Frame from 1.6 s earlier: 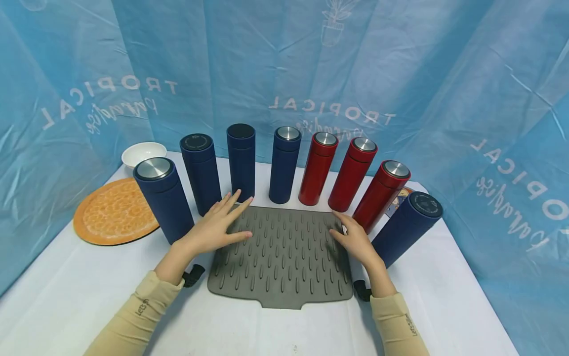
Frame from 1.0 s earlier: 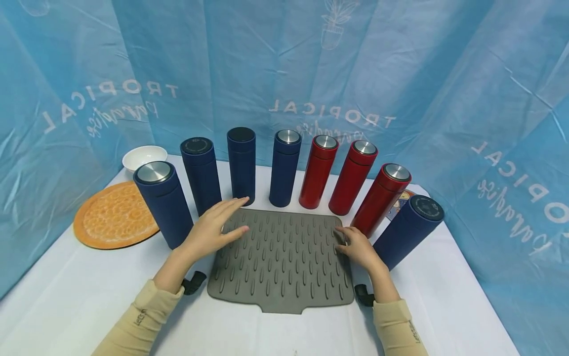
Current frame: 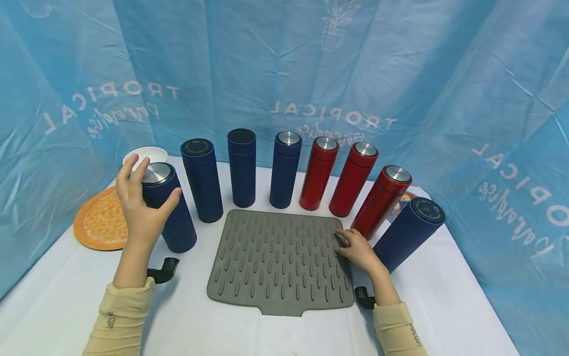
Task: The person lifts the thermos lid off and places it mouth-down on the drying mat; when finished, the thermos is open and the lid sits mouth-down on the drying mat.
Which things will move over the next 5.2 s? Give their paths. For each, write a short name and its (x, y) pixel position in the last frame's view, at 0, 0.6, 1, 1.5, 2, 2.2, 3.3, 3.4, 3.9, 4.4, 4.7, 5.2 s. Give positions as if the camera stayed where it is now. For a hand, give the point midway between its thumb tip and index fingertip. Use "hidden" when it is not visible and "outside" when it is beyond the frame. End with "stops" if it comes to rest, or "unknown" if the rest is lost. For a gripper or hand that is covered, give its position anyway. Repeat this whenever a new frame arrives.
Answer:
navy blue thermos body: (173, 219) (171, 217) (172, 219) (172, 218) (195, 211) (207, 209) (233, 221) (233, 222) stops
navy lid with silver top: (157, 178) (156, 179) (156, 179) (158, 180) (197, 182) (218, 185) (283, 221) (284, 222) (285, 226) (287, 229) stops
left hand: (159, 174) (153, 182) (167, 190) (168, 192) (198, 192) (214, 195) (264, 220) (265, 221) (265, 224) (267, 227) stops
right hand: (329, 239) (329, 239) (328, 238) (328, 238) (328, 238) (328, 238) (305, 211) (300, 210) (284, 215) (282, 221) (283, 223) (281, 228)

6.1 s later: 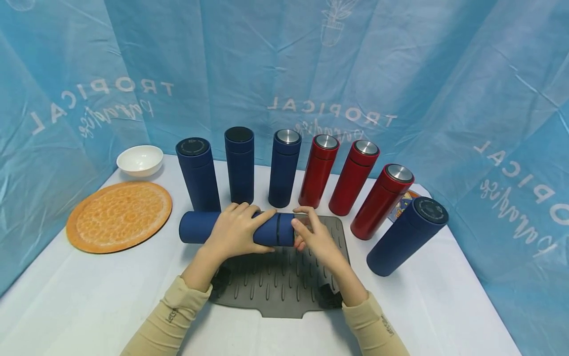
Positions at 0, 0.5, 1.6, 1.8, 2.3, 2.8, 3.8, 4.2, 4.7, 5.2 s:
right hand: (285, 215) (284, 224) (284, 220) (286, 217) (285, 223) (283, 228) (286, 224) (285, 226) (287, 224) (284, 228)

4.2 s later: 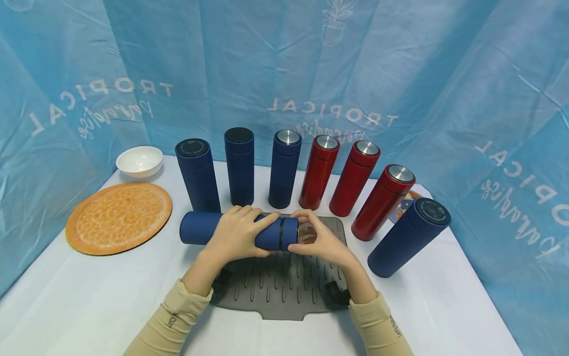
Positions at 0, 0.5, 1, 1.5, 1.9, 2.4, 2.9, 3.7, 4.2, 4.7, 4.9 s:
navy blue thermos body: (230, 230) (230, 231) (229, 230) (229, 231) (229, 230) (230, 230) (232, 232) (183, 217) (183, 223) stops
navy lid with silver top: (290, 233) (290, 234) (288, 233) (290, 235) (290, 232) (290, 230) (290, 232) (300, 223) (300, 223) (293, 217) (285, 211)
left hand: (270, 232) (269, 233) (268, 232) (270, 233) (269, 232) (268, 231) (269, 234) (184, 196) (178, 198) stops
right hand: (285, 227) (288, 225) (285, 229) (287, 222) (285, 225) (285, 232) (289, 242) (297, 232) (296, 231) (288, 219) (278, 210)

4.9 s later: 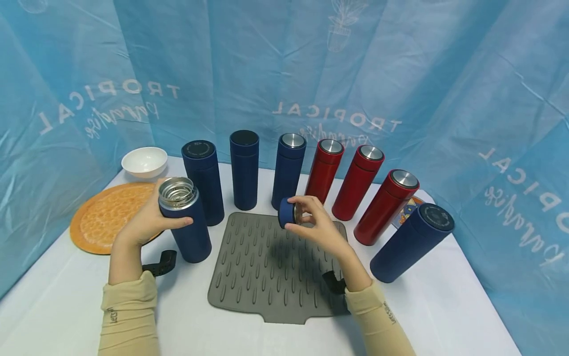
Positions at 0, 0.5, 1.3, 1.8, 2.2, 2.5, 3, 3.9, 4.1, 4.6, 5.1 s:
navy lid with silver top: (289, 214) (266, 213) (246, 218) (242, 221) stops
left hand: (183, 199) (183, 199) (183, 200) (183, 200) (183, 200) (183, 200) (183, 200) (183, 200) (179, 198) (161, 175) (175, 185)
right hand: (281, 213) (256, 209) (238, 215) (236, 219) (235, 220) (235, 219) (250, 207) (302, 204) (308, 206) (322, 211) (330, 218)

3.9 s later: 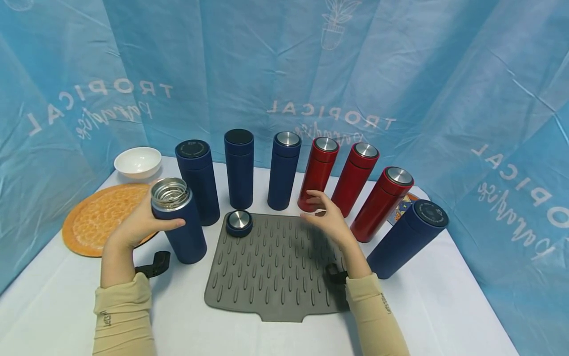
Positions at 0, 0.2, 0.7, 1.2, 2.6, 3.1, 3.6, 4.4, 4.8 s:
navy blue thermos body: (202, 190) (202, 190) (202, 190) (202, 190) (202, 190) (200, 186) (202, 186) (238, 186) (249, 200)
navy lid with black top: (193, 152) (193, 152) (193, 152) (193, 152) (193, 152) (193, 153) (193, 154) (240, 159) (266, 184)
left hand: (177, 200) (174, 199) (154, 175) (168, 185) (218, 167) (193, 167) (192, 166) (234, 168) (253, 187)
right hand: (298, 203) (304, 205) (318, 209) (326, 216) (324, 225) stops

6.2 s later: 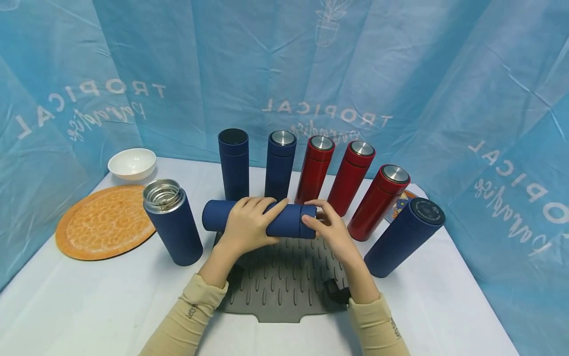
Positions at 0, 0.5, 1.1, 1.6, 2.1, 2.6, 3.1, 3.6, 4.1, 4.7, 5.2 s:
right hand: (298, 210) (295, 218) (292, 228) (295, 210) (297, 215) (294, 220) (295, 215) (298, 214) (297, 223) (297, 216) (297, 216)

